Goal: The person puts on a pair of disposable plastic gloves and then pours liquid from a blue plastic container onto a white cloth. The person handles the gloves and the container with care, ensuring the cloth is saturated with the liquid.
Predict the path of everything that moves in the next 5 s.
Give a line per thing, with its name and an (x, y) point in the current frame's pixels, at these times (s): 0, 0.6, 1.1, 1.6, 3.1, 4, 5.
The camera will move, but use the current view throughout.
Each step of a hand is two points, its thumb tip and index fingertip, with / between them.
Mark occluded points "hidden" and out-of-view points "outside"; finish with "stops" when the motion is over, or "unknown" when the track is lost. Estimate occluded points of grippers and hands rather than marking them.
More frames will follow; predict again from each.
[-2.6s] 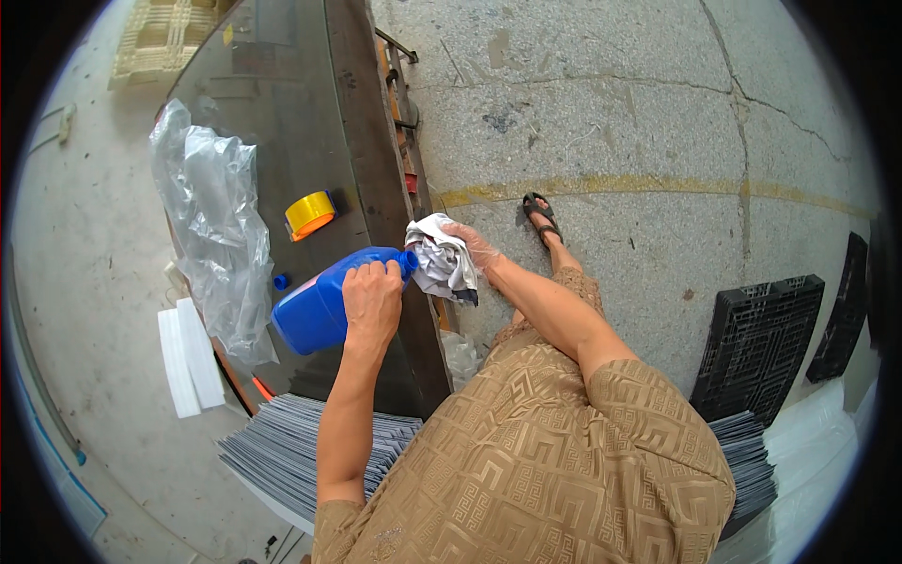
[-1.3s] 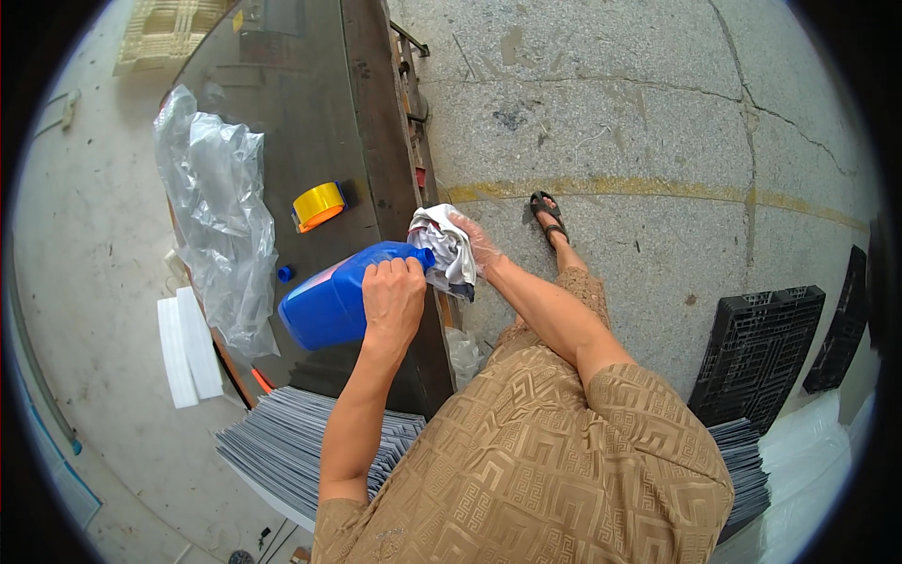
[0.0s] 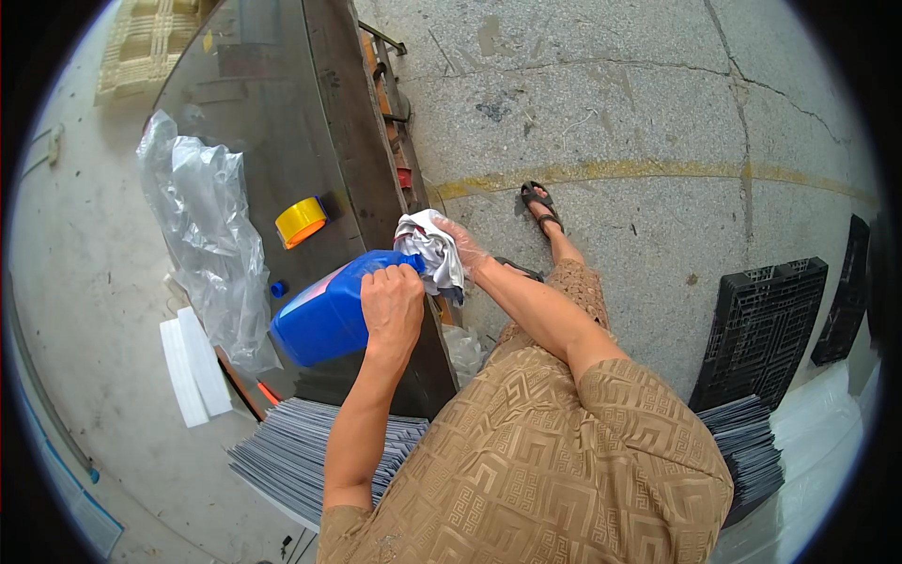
blue plastic jug: (335, 309) (328, 312) (298, 333) (298, 337) (299, 342) (288, 351) (300, 325)
white cloth rag: (433, 254) (430, 256) (420, 257) (415, 250) (393, 242) (394, 252) (415, 244)
left hand: (404, 282)/(402, 282) (397, 291)/(388, 287) (295, 344)/(277, 330) (270, 367)/(256, 358) (277, 366)/(264, 359) (283, 370)/(264, 363) (322, 338)/(302, 326)
right hand: (434, 214)/(412, 224) (430, 214)/(405, 226) (428, 216)/(405, 223) (412, 229)/(398, 224) (386, 236)/(385, 201) (387, 237)/(392, 213) (410, 212)/(393, 211)

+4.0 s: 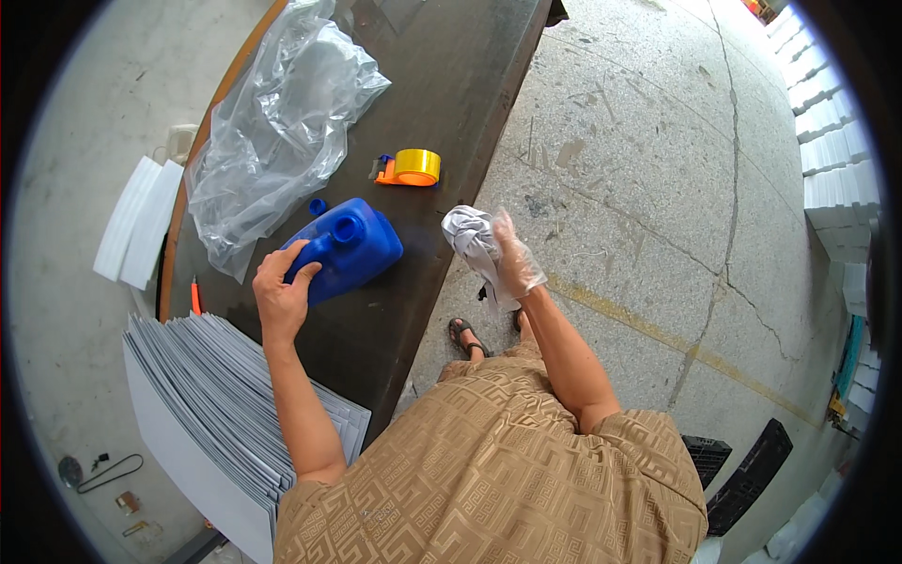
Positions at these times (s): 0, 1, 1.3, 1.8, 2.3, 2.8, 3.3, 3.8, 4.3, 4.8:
blue plastic jug: (342, 250) (410, 229) (412, 227) (421, 227) (422, 227) (418, 230) (424, 229) stops
white cloth rag: (474, 243) (498, 246) (496, 247) (493, 256) (488, 253) (486, 253) (486, 255) (476, 256) stops
left hand: (319, 263)/(306, 243) (415, 254)/(415, 230) (449, 249)/(450, 227) (473, 249)/(473, 241) (474, 249)/(475, 244) (473, 258)/(474, 246) (480, 254)/(480, 250) stops
right hand: (490, 226)/(484, 216) (517, 222)/(495, 215) (517, 221)/(496, 216) (510, 230)/(490, 226) (514, 230)/(490, 221) (508, 233)/(491, 224) (508, 235)/(492, 228) (494, 241)/(483, 234) stops

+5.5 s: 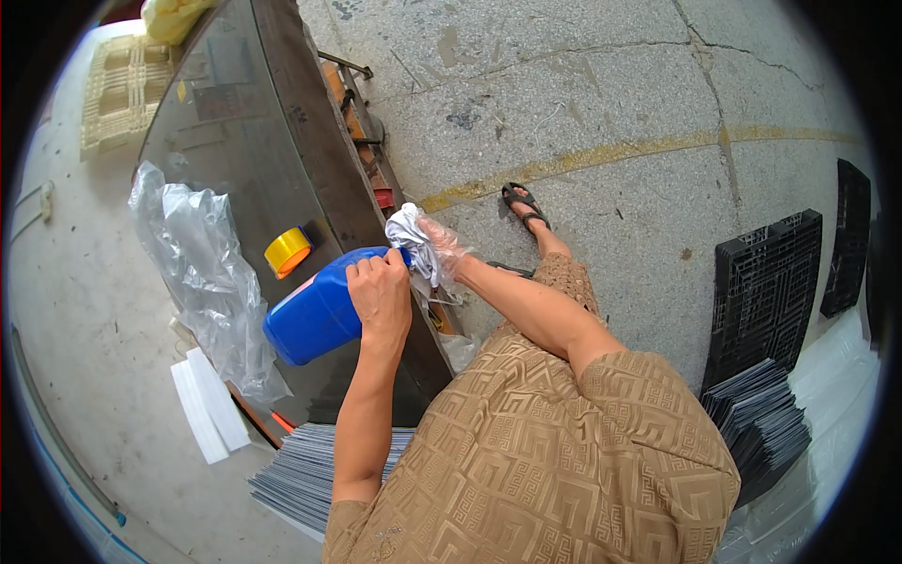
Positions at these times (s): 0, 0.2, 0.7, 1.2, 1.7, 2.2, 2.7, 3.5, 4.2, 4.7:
blue plastic jug: (326, 306) (324, 307) (315, 317) (319, 314) (321, 313) (322, 311) (321, 312) (321, 310) (312, 323) (321, 323)
white cloth rag: (413, 243) (414, 244) (418, 261) (420, 262) (419, 263) (418, 262) (417, 261) (416, 259) (406, 261) (406, 259)
left hand: (390, 269)/(388, 266) (389, 277)/(379, 268) (376, 284)/(364, 279) (377, 280)/(375, 278) unknown
right hand: (417, 215)/(402, 219) (416, 215)/(398, 220) (418, 225)/(397, 233) (419, 229)/(401, 235) (418, 228)/(398, 235) (416, 229)/(399, 237) (416, 227)/(400, 235) (414, 225)/(399, 232) (404, 226)/(386, 236) (404, 227)/(384, 235)

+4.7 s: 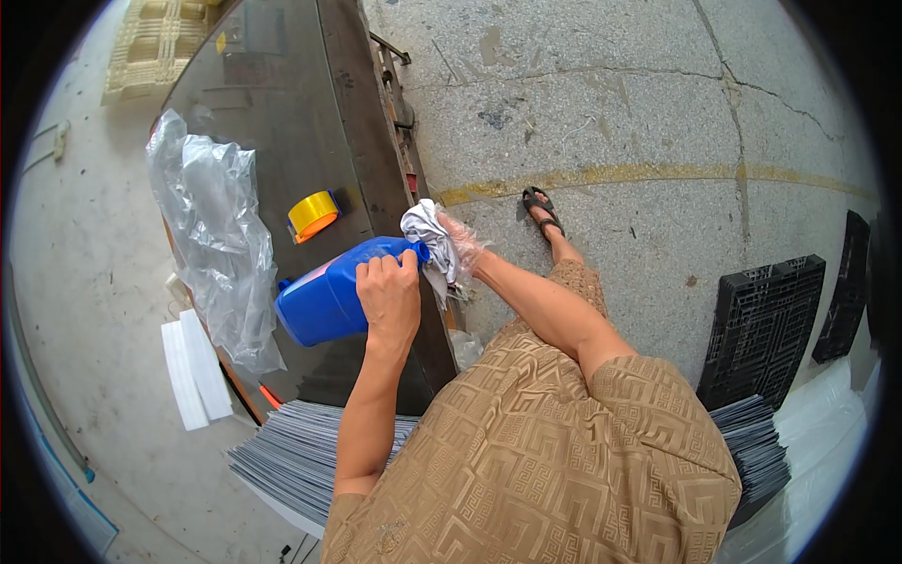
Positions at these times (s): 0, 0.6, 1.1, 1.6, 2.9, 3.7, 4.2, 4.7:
blue plastic jug: (340, 292) (342, 290) (337, 290) (305, 331) (303, 364) (303, 362) (286, 372) (291, 358)
white cloth rag: (431, 241) (429, 236) (425, 238) (397, 227) (305, 282) (314, 298) (338, 287) (369, 279)
left hand: (412, 274)/(404, 266) (415, 269)/(408, 263) (399, 276)/(388, 272) (279, 346)/(266, 355) (295, 370)/(288, 379) (294, 369)/(286, 378) (297, 368)/(279, 374) (310, 332)/(297, 336)
right hand: (435, 209)/(413, 215) (434, 209)/(414, 212) (429, 207)/(411, 210) (391, 197)/(375, 207) (311, 302)/(278, 262) (304, 307)/(295, 280) (326, 296)/(318, 268) (345, 256)/(346, 265)

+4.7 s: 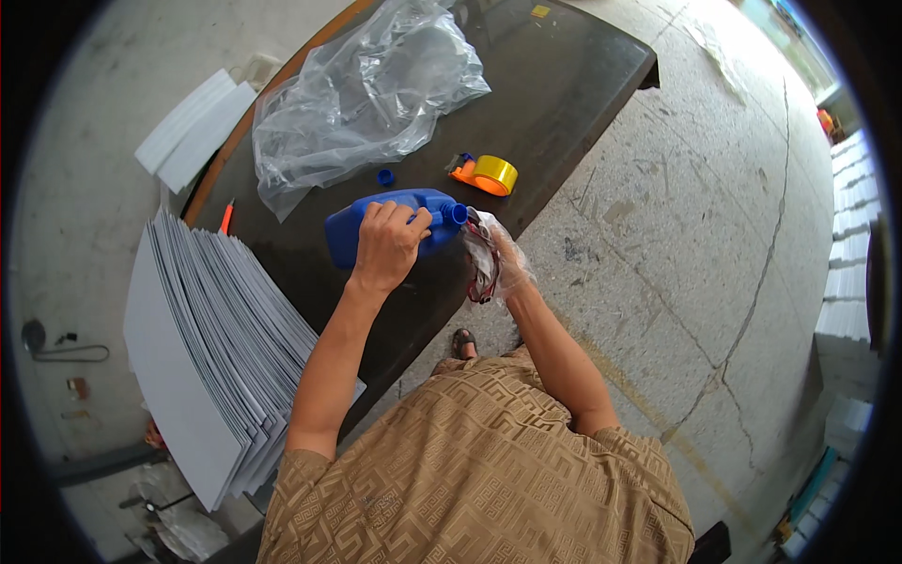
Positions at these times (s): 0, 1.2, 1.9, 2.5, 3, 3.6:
blue plastic jug: (388, 226) (425, 224) (445, 233) (451, 233) stops
white cloth rag: (482, 251) (494, 271) (494, 287) stops
left hand: (429, 230)/(422, 220) (479, 242)/(478, 236) (494, 261)/(496, 257) (498, 263)/(498, 262) (502, 264)/(502, 264) (507, 266)/(503, 268)
right hand: (496, 222)/(475, 225) (510, 251)/(491, 246) (512, 269)/(497, 264) stops

